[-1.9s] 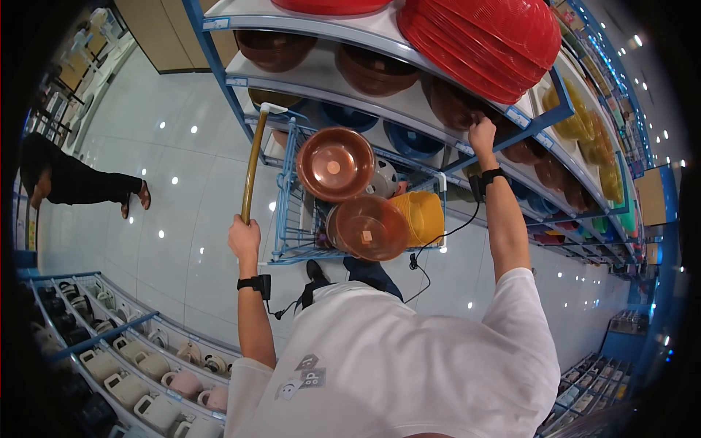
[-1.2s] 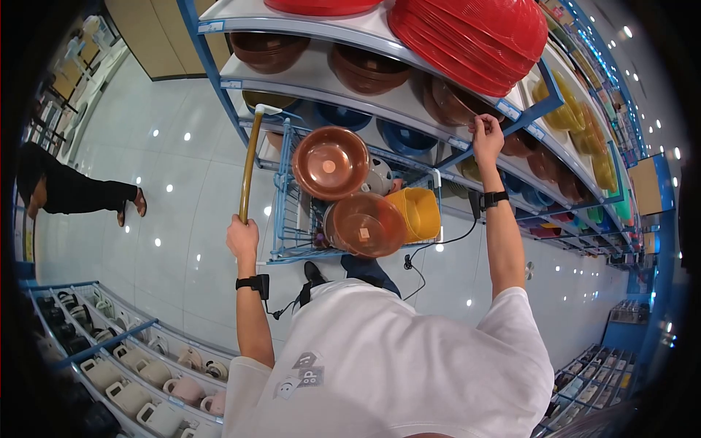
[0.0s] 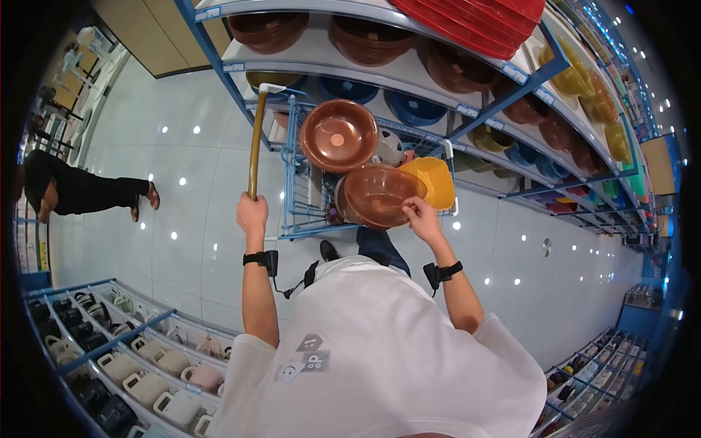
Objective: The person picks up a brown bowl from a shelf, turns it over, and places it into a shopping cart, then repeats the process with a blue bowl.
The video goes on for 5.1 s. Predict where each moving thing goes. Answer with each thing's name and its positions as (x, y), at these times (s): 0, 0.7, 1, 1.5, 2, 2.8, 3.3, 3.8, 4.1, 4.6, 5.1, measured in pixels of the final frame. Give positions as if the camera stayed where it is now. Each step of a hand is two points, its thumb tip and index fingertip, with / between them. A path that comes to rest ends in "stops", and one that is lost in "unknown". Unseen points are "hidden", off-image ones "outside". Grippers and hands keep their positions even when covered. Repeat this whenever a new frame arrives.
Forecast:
translucent brown bowl: (460, 68) (460, 68) (460, 68) (455, 68) (454, 66) (453, 66) (469, 66) (436, 134) (398, 180) (382, 195) (381, 195)
right hand: (406, 208)/(405, 206) (439, 180)/(439, 173) (468, 102)/(475, 96) (468, 82)/(470, 79) (471, 82)/(469, 78) (468, 67)/(475, 66) (479, 82)/(487, 81) (451, 178)/(458, 173) (417, 212)/(423, 205) (406, 216)/(408, 205) (455, 130)/(463, 126)

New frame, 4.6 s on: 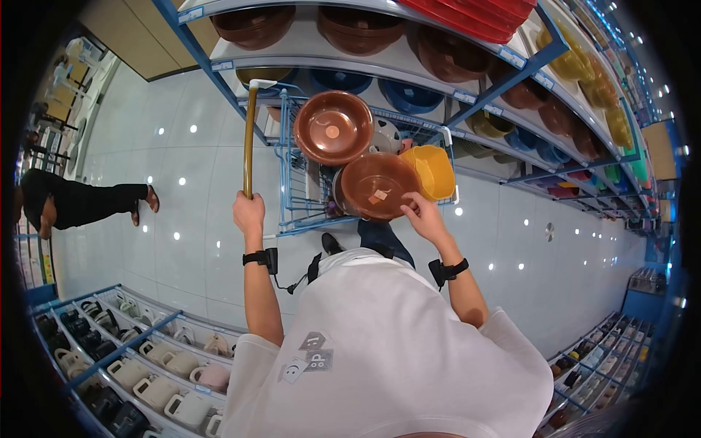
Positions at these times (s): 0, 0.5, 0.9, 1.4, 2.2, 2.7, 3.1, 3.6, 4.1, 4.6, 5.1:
translucent brown bowl: (453, 56) (453, 56) (453, 56) (447, 53) (450, 52) (465, 53) (472, 74) (383, 186) stops
right hand: (405, 208)/(406, 196) (453, 118)/(460, 113) (456, 66)/(463, 60) (457, 65)/(460, 66) (458, 64)/(466, 65) (474, 58)/(482, 62) (486, 109)/(489, 110) (404, 207)/(409, 196) (415, 207)/(419, 198) (465, 84)/(473, 74) (462, 73)/(462, 71)

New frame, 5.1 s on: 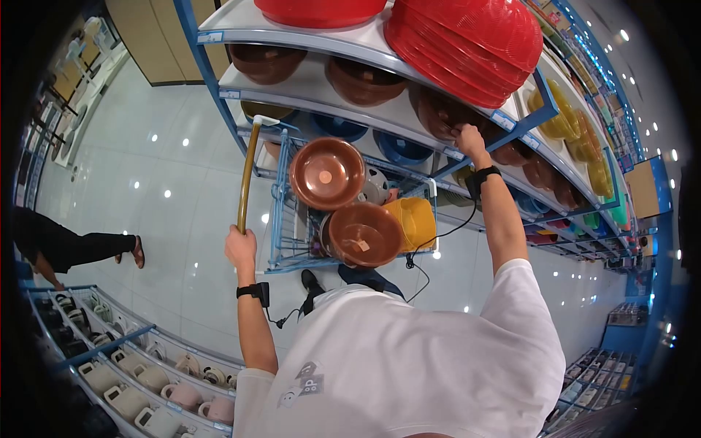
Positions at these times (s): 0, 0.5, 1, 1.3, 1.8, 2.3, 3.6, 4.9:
translucent brown bowl: (449, 115) (448, 114) (451, 115) (460, 115) (457, 143) (368, 233) stops
right hand: (454, 132)/(455, 130) (454, 129)/(454, 128) (456, 125)/(463, 124) (472, 121)/(479, 124) (466, 182)/(475, 179) (387, 267)/(389, 252) (455, 136)/(455, 125) (460, 124)/(457, 120)

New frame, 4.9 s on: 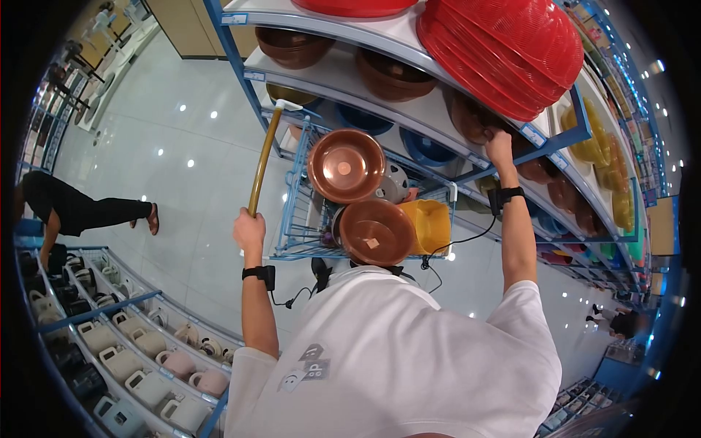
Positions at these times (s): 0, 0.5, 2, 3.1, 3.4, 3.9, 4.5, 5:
translucent brown bowl: (479, 118) (477, 117) (380, 231) stops
right hand: (488, 132)/(486, 128) (485, 129)/(486, 125) (390, 276)/(395, 256) (487, 148)/(492, 138) (484, 142)/(484, 140) (487, 137)/(487, 135) (487, 137)/(493, 139) (500, 142)/(507, 142)

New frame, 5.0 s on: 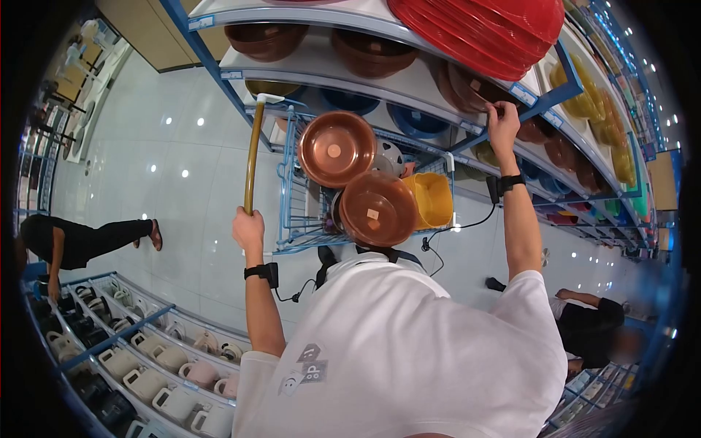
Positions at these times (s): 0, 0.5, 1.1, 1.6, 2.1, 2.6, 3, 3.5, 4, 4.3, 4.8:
translucent brown bowl: (480, 90) (438, 149) (383, 210) (375, 221) stops
translucent blue bowl: (418, 119) (418, 119) (418, 119) (418, 119) (418, 119) (418, 119) (419, 119) (419, 119) (438, 140) (448, 187) (442, 212)
right hand: (490, 104)/(497, 105) (448, 199)/(453, 197) (388, 256)/(390, 242) (402, 226)/(400, 216) (427, 135)/(430, 124) (421, 130)/(422, 128) (424, 129)/(424, 128) (432, 123)/(435, 121) (450, 170)/(454, 168) (454, 219)/(458, 219) (428, 243)/(430, 235)

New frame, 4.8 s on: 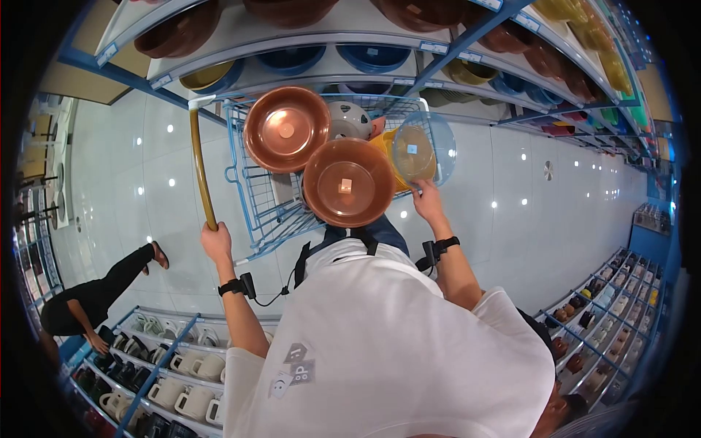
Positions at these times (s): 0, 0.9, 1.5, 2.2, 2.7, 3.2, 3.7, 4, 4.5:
left hand: (219, 223)/(215, 226) (218, 227)/(214, 230) (219, 233)/(216, 236) (222, 241)/(220, 247) stops
right hand: (415, 189)/(415, 180) (417, 160)/(417, 153) (400, 84)/(401, 71) (383, 69)/(380, 63) (386, 68)/(382, 64) (383, 67)/(381, 63) (384, 66)/(382, 62) (381, 68)/(379, 64) (381, 66)/(377, 58)

